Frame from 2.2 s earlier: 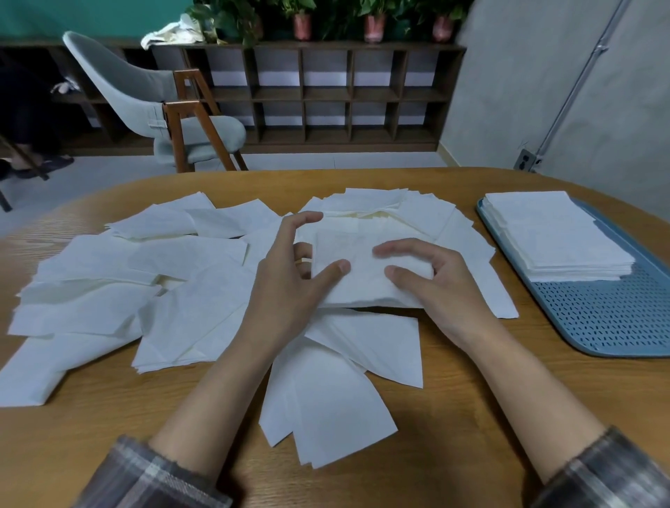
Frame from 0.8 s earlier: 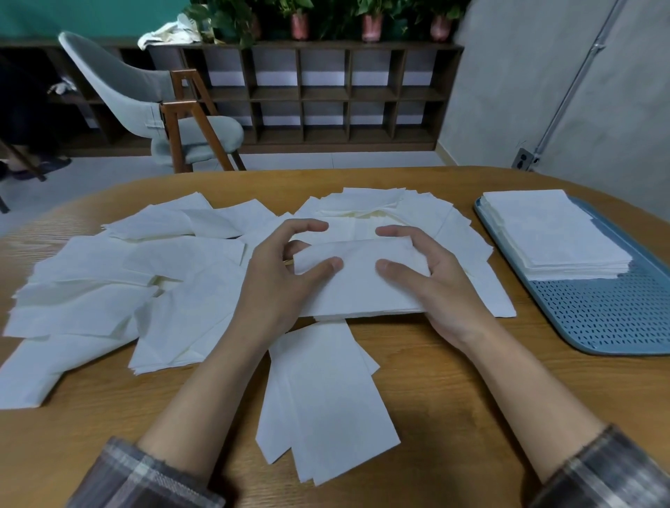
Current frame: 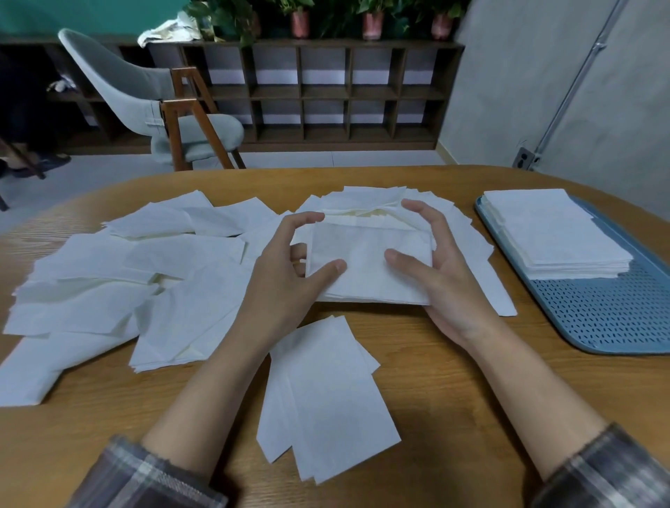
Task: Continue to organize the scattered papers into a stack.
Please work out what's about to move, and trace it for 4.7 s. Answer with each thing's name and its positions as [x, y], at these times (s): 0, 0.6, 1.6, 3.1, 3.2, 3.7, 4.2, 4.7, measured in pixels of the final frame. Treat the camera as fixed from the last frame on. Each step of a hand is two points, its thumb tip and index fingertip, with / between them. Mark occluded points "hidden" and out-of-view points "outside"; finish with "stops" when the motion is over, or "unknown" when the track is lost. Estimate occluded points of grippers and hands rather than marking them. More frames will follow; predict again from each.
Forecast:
stack of white paper napkins: [370, 264] [381, 266] [376, 262] [361, 262] [368, 263] [377, 264] [372, 269] [359, 284]
white paper napkin: [337, 400] [340, 402] [365, 296] [360, 260] [366, 261] hidden hidden hidden
white paper napkin: hidden hidden [360, 389] [360, 389] [360, 389] [362, 392] [358, 310] [357, 279]
left hand: [351, 256]/[326, 211] [359, 353]/[360, 336] [342, 256]/[339, 260] [343, 260]/[317, 208] [349, 270]/[324, 214] [377, 366]/[381, 342] [359, 288]/[344, 282] [337, 262]/[327, 233]
right hand: [383, 251]/[397, 205] [400, 268]/[383, 251] [426, 214]/[375, 246] [377, 266]/[364, 243] [386, 267]/[372, 246] [395, 269]/[379, 246] [389, 238]/[363, 257] [371, 261]/[374, 222]

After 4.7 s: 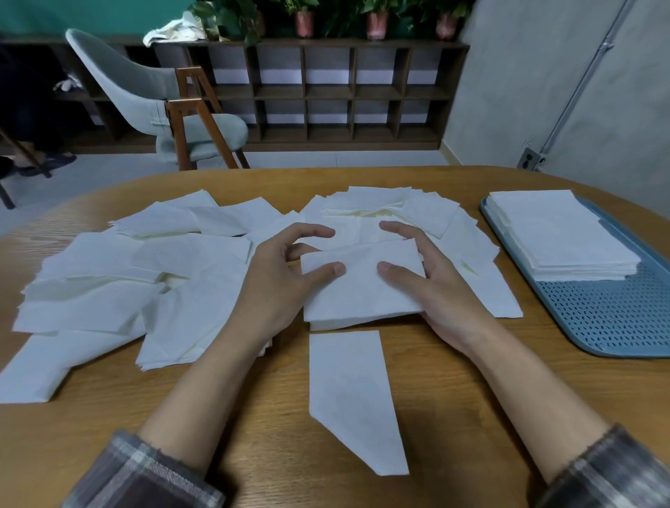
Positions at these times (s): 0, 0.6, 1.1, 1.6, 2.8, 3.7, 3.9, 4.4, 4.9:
stack of white paper napkins: [364, 285] [366, 268] [386, 263] [384, 266] [367, 277] [403, 241] [412, 235] [412, 234] [406, 240]
white paper napkin: [363, 280] [366, 266] hidden hidden hidden hidden hidden hidden hidden
white paper napkin with folded corner: [354, 396] [354, 396] [357, 402] [384, 310] [367, 273] hidden hidden hidden hidden
white paper napkin: hidden hidden hidden hidden hidden [335, 257] [343, 273] [364, 296] [372, 309]
white paper napkin: hidden hidden hidden hidden hidden hidden hidden [378, 314] [392, 327]
left hand: [343, 262]/[332, 233] [353, 263]/[333, 213] [387, 363]/[394, 342] [360, 273]/[360, 278] [343, 264]/[338, 248] [336, 280]/[339, 247] [349, 292]/[356, 273] [376, 304]/[370, 274] [373, 338]/[377, 319]
right hand: [376, 262]/[380, 223] [385, 258]/[387, 213] [403, 268]/[388, 249] [410, 227]/[377, 256] [379, 266]/[387, 216] [418, 247]/[411, 222] [432, 243]/[421, 216] [431, 242]/[419, 218] [425, 247]/[411, 224]

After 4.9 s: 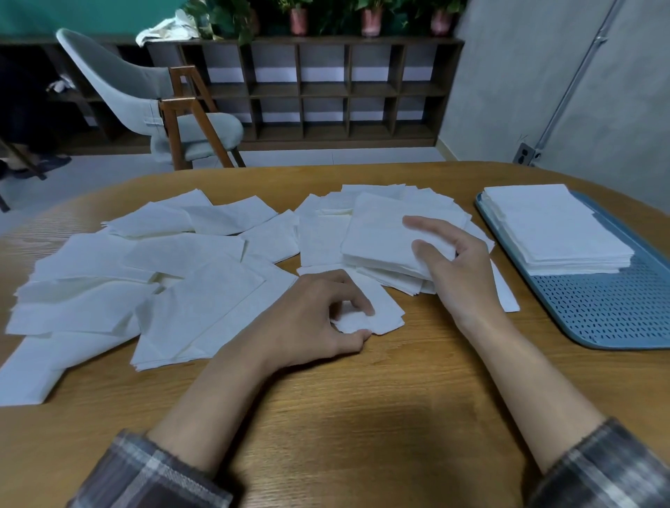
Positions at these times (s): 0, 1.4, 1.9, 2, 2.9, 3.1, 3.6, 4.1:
stack of white paper napkins: [400, 236] [369, 274] [354, 287] [353, 289] [353, 268] [366, 267] [380, 258] [366, 279]
white paper napkin: [366, 306] [353, 288] [350, 285] [351, 287] [353, 265] [366, 265] hidden hidden
white paper napkin: [385, 323] [337, 366] [337, 366] [337, 366] [337, 366] [337, 366] [335, 366] [345, 300]
left hand: [368, 334]/[372, 316] [340, 257]/[333, 228] [341, 259]/[335, 226] [339, 260]/[329, 224] [334, 260]/[324, 213] [341, 272]/[334, 215] [356, 344]/[353, 330] [355, 271]/[345, 267]
right hand: [419, 243]/[404, 220] [374, 265]/[366, 232] [362, 275]/[365, 213] [363, 273]/[365, 213] [375, 271]/[360, 240] [383, 267]/[375, 241] [396, 259]/[387, 238] [375, 251]/[362, 267]

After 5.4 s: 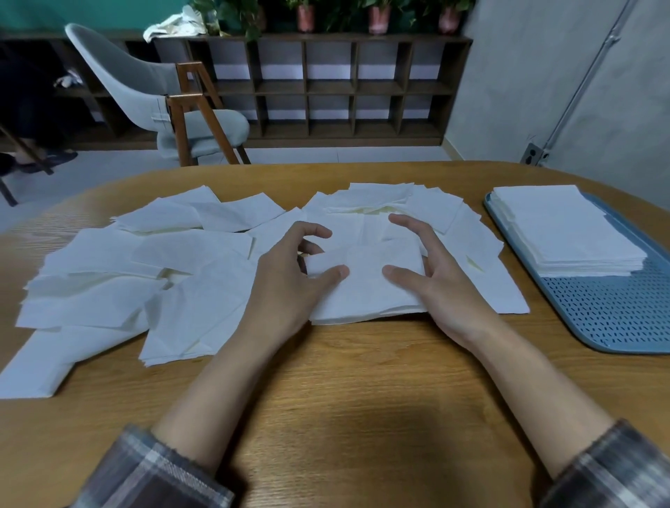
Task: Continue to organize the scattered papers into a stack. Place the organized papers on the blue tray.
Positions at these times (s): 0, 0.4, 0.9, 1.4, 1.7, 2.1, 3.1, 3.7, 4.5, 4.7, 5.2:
stack of white paper napkins: [366, 281] [368, 258] [422, 232] [413, 233] [401, 242] [381, 267] [377, 258] [371, 275] [453, 287] [543, 273] [646, 291]
white paper napkin: [366, 279] [368, 256] hidden hidden hidden hidden hidden hidden hidden hidden hidden
white paper napkin: hidden hidden [336, 235] [344, 267] [354, 286] [366, 269] [377, 256] hidden hidden hidden hidden
left hand: [348, 265]/[332, 235] [352, 257]/[329, 213] [356, 288]/[349, 249] [358, 297]/[353, 305] [363, 292]/[355, 296] [337, 255]/[338, 234] [347, 250]/[331, 226] [350, 264]/[364, 247] [415, 280]/[424, 253] [485, 270]/[489, 247] [589, 290]/[587, 274]
right hand: [381, 266]/[387, 215] [396, 256]/[396, 205] [437, 242]/[430, 213] [428, 244]/[419, 217] [424, 247]/[405, 224] [405, 226]/[379, 238] [395, 248]/[404, 200] [382, 278]/[374, 244] [470, 290]/[465, 251] [553, 283]/[553, 242] [656, 298]/[652, 265]

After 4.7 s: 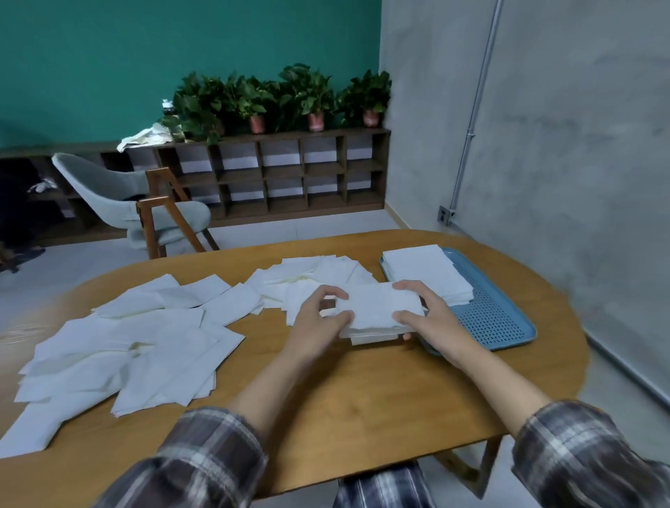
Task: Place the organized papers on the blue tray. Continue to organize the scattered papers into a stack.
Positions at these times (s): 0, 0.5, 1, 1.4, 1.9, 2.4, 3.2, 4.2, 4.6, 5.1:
stack of white paper napkins: [377, 310] [456, 313] [454, 315] [448, 312] stops
white paper napkin: hidden hidden hidden hidden hidden hidden [306, 296] [284, 297] [294, 296] [313, 289]
left hand: [349, 312]/[348, 298] [426, 317]/[425, 307] [425, 319]/[422, 305] [441, 309]/[429, 282] [440, 315]/[426, 289] [386, 292]/[390, 277] [310, 317]/[307, 296] [267, 308]/[267, 307] [270, 286]/[272, 293] [292, 308]/[277, 284]
right hand: [395, 315]/[391, 289] [470, 317]/[467, 296] [471, 316]/[466, 296] [451, 300]/[449, 274] [444, 306]/[442, 282] [414, 297]/[412, 273] [315, 319]/[319, 293] [307, 294]/[303, 292] [314, 288]/[322, 268] [322, 293]/[316, 286]

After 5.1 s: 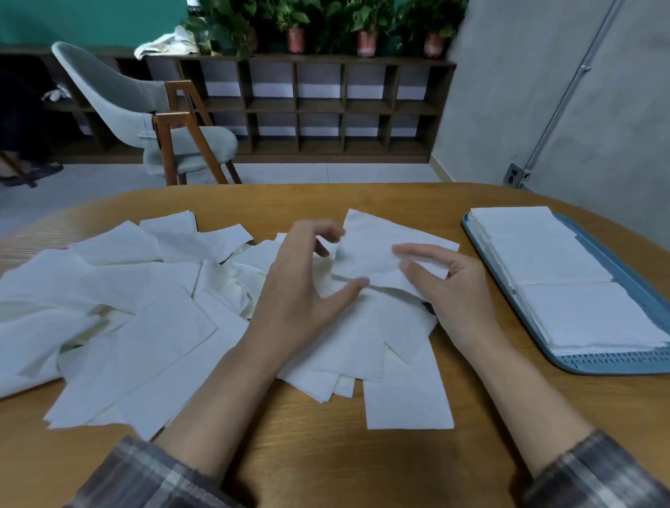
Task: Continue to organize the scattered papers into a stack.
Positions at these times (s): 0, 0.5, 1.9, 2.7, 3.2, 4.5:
white paper napkin: [393, 253] [415, 259] [399, 281] [393, 282] [393, 284] [397, 262]
white paper napkin: [403, 325] [400, 308] [374, 297] [390, 286] [390, 288] hidden
white paper napkin: [406, 388] [406, 388] [406, 388] [412, 373] [411, 373] [395, 324]
left hand: [363, 280]/[344, 241] [374, 301]/[379, 299] [360, 277]/[350, 257] [409, 381]/[431, 365] [431, 373]/[437, 359] [348, 274]/[361, 271]
right hand: [404, 261]/[396, 250] [433, 268]/[417, 252] [405, 285]/[393, 285] [415, 274]/[401, 266] [412, 273]/[399, 266] [447, 238]/[399, 262]

